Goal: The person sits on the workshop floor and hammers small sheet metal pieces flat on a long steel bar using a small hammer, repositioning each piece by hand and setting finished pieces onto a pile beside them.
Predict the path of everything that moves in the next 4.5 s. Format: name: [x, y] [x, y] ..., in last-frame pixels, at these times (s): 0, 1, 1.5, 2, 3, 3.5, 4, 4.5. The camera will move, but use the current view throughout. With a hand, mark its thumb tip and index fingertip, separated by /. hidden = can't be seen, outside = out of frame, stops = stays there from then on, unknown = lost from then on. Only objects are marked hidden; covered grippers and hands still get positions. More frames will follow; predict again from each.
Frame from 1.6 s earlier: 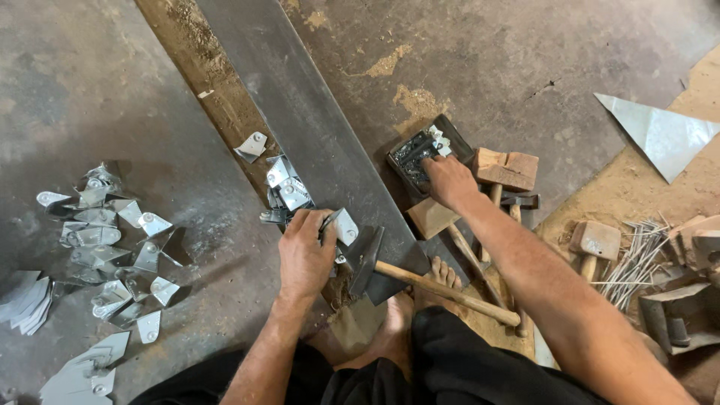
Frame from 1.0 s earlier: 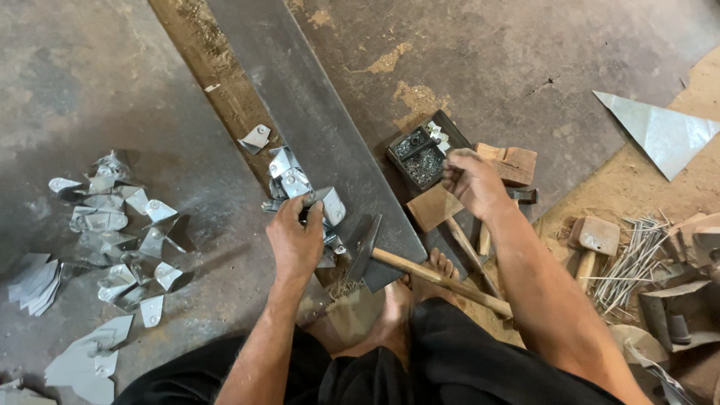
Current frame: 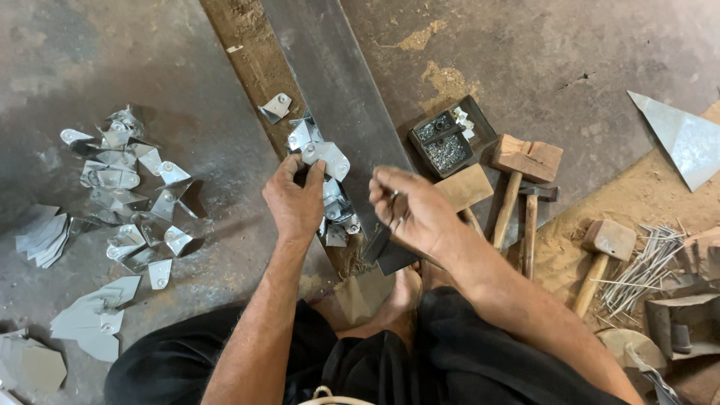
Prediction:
small steel hammer with wooden handle: [425, 254] [429, 256] [430, 241] [424, 211] [444, 206] [438, 229] [428, 273] [428, 273]
bent sheet metal bracket: [330, 160] [358, 165] [362, 170] [361, 172] [364, 170] [296, 181] [255, 197] [212, 213]
bent sheet metal bracket: [276, 107] [276, 107] [276, 107] [276, 107] [276, 107] [276, 107] [275, 102] [340, 137]
left hand: [320, 161]/[313, 159] [350, 164]/[340, 161] [351, 169]/[347, 166] [352, 172]/[351, 166] [353, 174]/[349, 168] [285, 184]/[279, 172] [271, 108]/[276, 92] [347, 167]/[350, 153]
right hand: [375, 178]/[368, 181] [439, 238]/[450, 250] [450, 265]/[470, 258] [441, 239]/[463, 242] [465, 229]/[468, 249] [444, 257]/[459, 272] [465, 243]/[454, 237] [455, 225]/[448, 225]

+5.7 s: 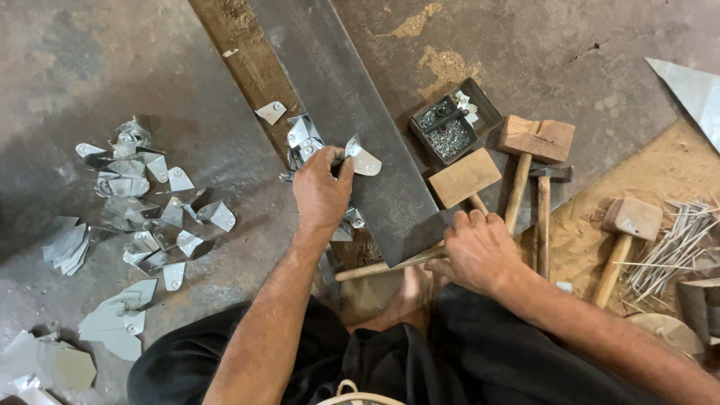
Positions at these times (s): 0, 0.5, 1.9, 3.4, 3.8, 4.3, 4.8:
small steel hammer with wooden handle: [394, 263] [395, 292] [434, 195] [434, 190] [443, 188] [427, 195] [476, 179]
right hand: [435, 266]/[462, 242] [446, 292]/[456, 278] [444, 219]/[452, 209] [446, 218]/[457, 211] [452, 215]/[459, 215] [441, 220]/[456, 214] [473, 212]/[466, 210]

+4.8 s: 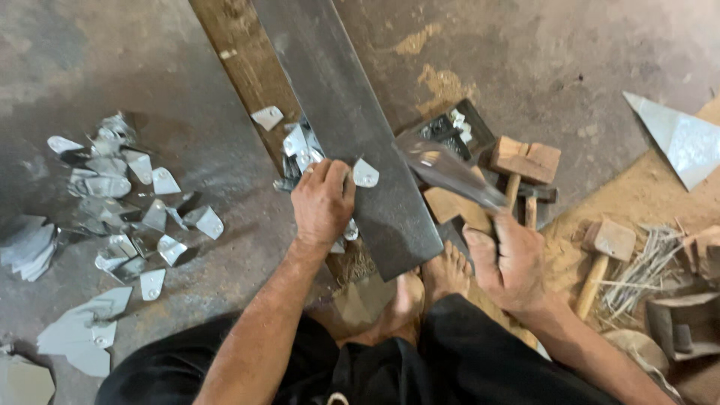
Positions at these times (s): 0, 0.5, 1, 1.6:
small steel hammer with wooden handle: [475, 199] [417, 263] [425, 272] [425, 272]
rectangular light wooden mallet: [459, 208] [459, 208] [504, 200] [546, 184]
bent sheet metal bracket: [364, 173] [348, 172] [363, 184] [356, 185]
left hand: [350, 175]/[343, 177] [341, 169]/[352, 158] [354, 175]/[350, 169] [349, 180]/[345, 165]
right hand: [470, 231]/[461, 228] [431, 264]/[440, 269] [505, 236]/[514, 234] [513, 218]/[506, 207]

